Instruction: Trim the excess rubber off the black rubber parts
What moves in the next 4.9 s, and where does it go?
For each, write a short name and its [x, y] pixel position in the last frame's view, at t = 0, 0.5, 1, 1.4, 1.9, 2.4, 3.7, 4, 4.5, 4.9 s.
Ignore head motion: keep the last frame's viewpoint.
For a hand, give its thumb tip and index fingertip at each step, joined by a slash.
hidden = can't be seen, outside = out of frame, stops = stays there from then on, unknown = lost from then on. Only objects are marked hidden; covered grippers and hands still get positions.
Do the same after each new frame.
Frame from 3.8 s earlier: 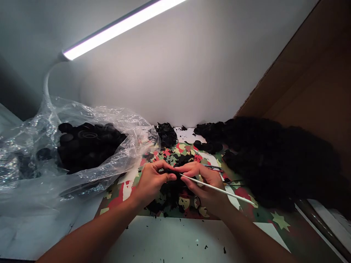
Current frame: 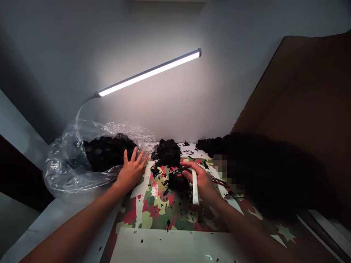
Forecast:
white stick-shaped trimming tool: [195, 186] [203, 193] [215, 192] [211, 195] [209, 198] [198, 189] [193, 198] [190, 200] [195, 184] [198, 182]
round black rubber part: [183, 174] [184, 177] [180, 173] [176, 176] [179, 181] [179, 181] [179, 184] [181, 186] [188, 187] [181, 181]
left hand: [141, 168]/[149, 159] [184, 182]/[184, 171] [180, 174]/[181, 166] [180, 179]/[176, 170] [184, 188]/[182, 175] [180, 186]/[184, 176] [181, 187]/[180, 186] [184, 190]/[183, 188] [188, 196]/[197, 196] [186, 186]/[183, 176]
right hand: [183, 169]/[180, 164] [186, 180]/[184, 172] [201, 171]/[192, 162] [190, 179]/[189, 180] [187, 183]/[185, 185] [192, 179]/[185, 178] [181, 185]/[181, 184] [187, 182]/[187, 188] [192, 180]/[192, 182] [189, 177]/[192, 183]

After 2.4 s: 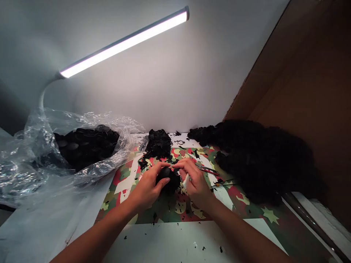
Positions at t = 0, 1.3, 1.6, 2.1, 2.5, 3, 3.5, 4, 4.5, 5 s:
white stick-shaped trimming tool: [186, 181] [180, 190] [177, 192] [184, 175] [187, 173] [195, 174] [197, 173] [189, 186] [179, 192] [190, 167]
round black rubber part: [166, 173] [166, 176] [169, 178] [176, 179] [168, 173] [170, 173] [170, 171] [167, 174] [168, 174] [160, 165]
left hand: [168, 178]/[172, 168] [168, 179]/[167, 178] [171, 182]/[171, 180] [174, 189]/[184, 189] [173, 179]/[170, 168] [174, 180]/[171, 168] [172, 175]/[170, 164] [171, 183]/[169, 163] [170, 176]/[171, 169] [154, 160]/[163, 157]
right hand: [180, 171]/[172, 169] [168, 177]/[168, 176] [175, 173]/[174, 180] [181, 171]/[181, 173] [178, 168]/[181, 174] [175, 168]/[178, 179] [175, 168]/[178, 178] [175, 173]/[173, 169] [173, 175]/[173, 176] [184, 163]/[187, 168]

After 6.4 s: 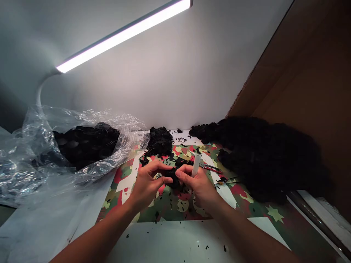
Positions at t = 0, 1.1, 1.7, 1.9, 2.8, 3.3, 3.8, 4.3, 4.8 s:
white stick-shaped trimming tool: [196, 166] [205, 191] [204, 184] [205, 188] [203, 187] [194, 197] [199, 190] [199, 182] [201, 191]
left hand: [173, 179]/[172, 170] [167, 174]/[168, 173] [169, 176]/[169, 176] [168, 176]/[169, 175] [169, 178]/[169, 178] [170, 179]/[169, 179] [164, 179]/[167, 181] [172, 181]/[170, 180] [165, 181]/[168, 183]
right hand: [175, 171]/[178, 180] [179, 179]/[182, 187] [181, 173]/[178, 176] [179, 179]/[181, 186] [178, 179]/[179, 186] [178, 174]/[173, 174] [174, 182]/[170, 181] [181, 168]/[175, 167] [176, 184]/[170, 182]

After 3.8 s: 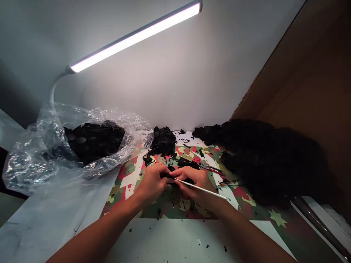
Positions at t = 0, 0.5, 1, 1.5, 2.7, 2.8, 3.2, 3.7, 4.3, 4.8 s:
white stick-shaped trimming tool: [202, 189] [202, 181] [204, 190] [195, 196] [206, 176] [205, 177] [203, 185] [189, 190] [193, 186] [204, 181]
round black rubber part: [171, 177] [173, 173] [171, 177] [172, 174] [166, 164] [166, 163] hidden hidden hidden hidden
round black rubber part: hidden hidden hidden hidden hidden hidden hidden [176, 178] [174, 172] [170, 168]
left hand: [167, 177]/[170, 180] [175, 179]/[173, 178] [168, 179]/[171, 181] [175, 180]/[172, 180] [163, 156]/[171, 161] [163, 156]/[170, 162] [158, 154]/[158, 147] [147, 151]/[151, 149] [177, 177]/[169, 171] [174, 171]/[166, 167]
right hand: [177, 180]/[173, 179] [184, 167]/[179, 166] [180, 182]/[173, 180] [179, 174]/[172, 173] [190, 159]/[186, 167] [189, 159]/[186, 168] [188, 166]/[186, 170] [176, 183]/[179, 175] [179, 168]/[177, 168] [180, 170]/[181, 173]

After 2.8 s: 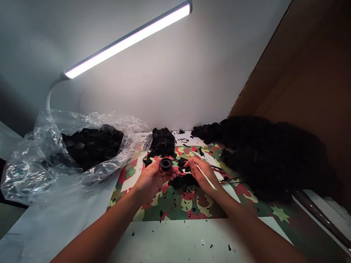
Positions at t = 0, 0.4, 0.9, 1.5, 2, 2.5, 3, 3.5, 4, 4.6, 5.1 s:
white stick-shaped trimming tool: [206, 177] [204, 185] [190, 191] [194, 186] [204, 180] [200, 187] [200, 167] [213, 172] [175, 172] [184, 159] [196, 159]
round black rubber part: hidden hidden [177, 178] [174, 173] [170, 169] [171, 172] [174, 171] [174, 168] [171, 174] [171, 176] [171, 170]
left hand: [162, 158]/[170, 163] [157, 155]/[156, 148] [146, 154]/[150, 151] [177, 178]/[169, 172] [174, 172]/[165, 168] [175, 175]/[167, 171] [175, 176]/[167, 172] [172, 169]/[167, 166] [174, 174]/[171, 174] [170, 176]/[171, 181] [169, 166]/[169, 174]
right hand: [188, 159]/[186, 168] [188, 166]/[186, 170] [176, 184]/[179, 175] [179, 168]/[177, 169] [180, 171]/[181, 174] [179, 171]/[179, 177] [193, 157]/[192, 162] [188, 168]/[187, 172] [179, 170]/[179, 173] [193, 163]/[189, 163] [186, 156]/[185, 163]

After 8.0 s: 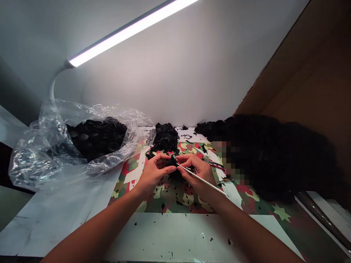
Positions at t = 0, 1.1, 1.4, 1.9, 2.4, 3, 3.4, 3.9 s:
white stick-shaped trimming tool: [201, 180] [208, 165] [187, 178] [175, 184] [183, 184] [183, 176] [188, 166] [188, 199]
round black rubber part: [172, 162] [173, 162] [175, 165] [172, 170] [172, 168] [177, 172] [169, 167] [171, 168]
left hand: [176, 167]/[171, 159] [174, 164]/[172, 156] [177, 170]/[174, 162] [175, 175]/[176, 167] [175, 171]/[175, 166] [179, 177]/[175, 182] [176, 170]/[165, 167] [176, 171]/[167, 167]
right hand: [180, 167]/[182, 171] [190, 162]/[191, 166] [181, 165]/[176, 158] [176, 172]/[177, 174] [177, 168]/[180, 176] [185, 166]/[187, 171] [185, 160]/[183, 167] [182, 170]/[176, 171]

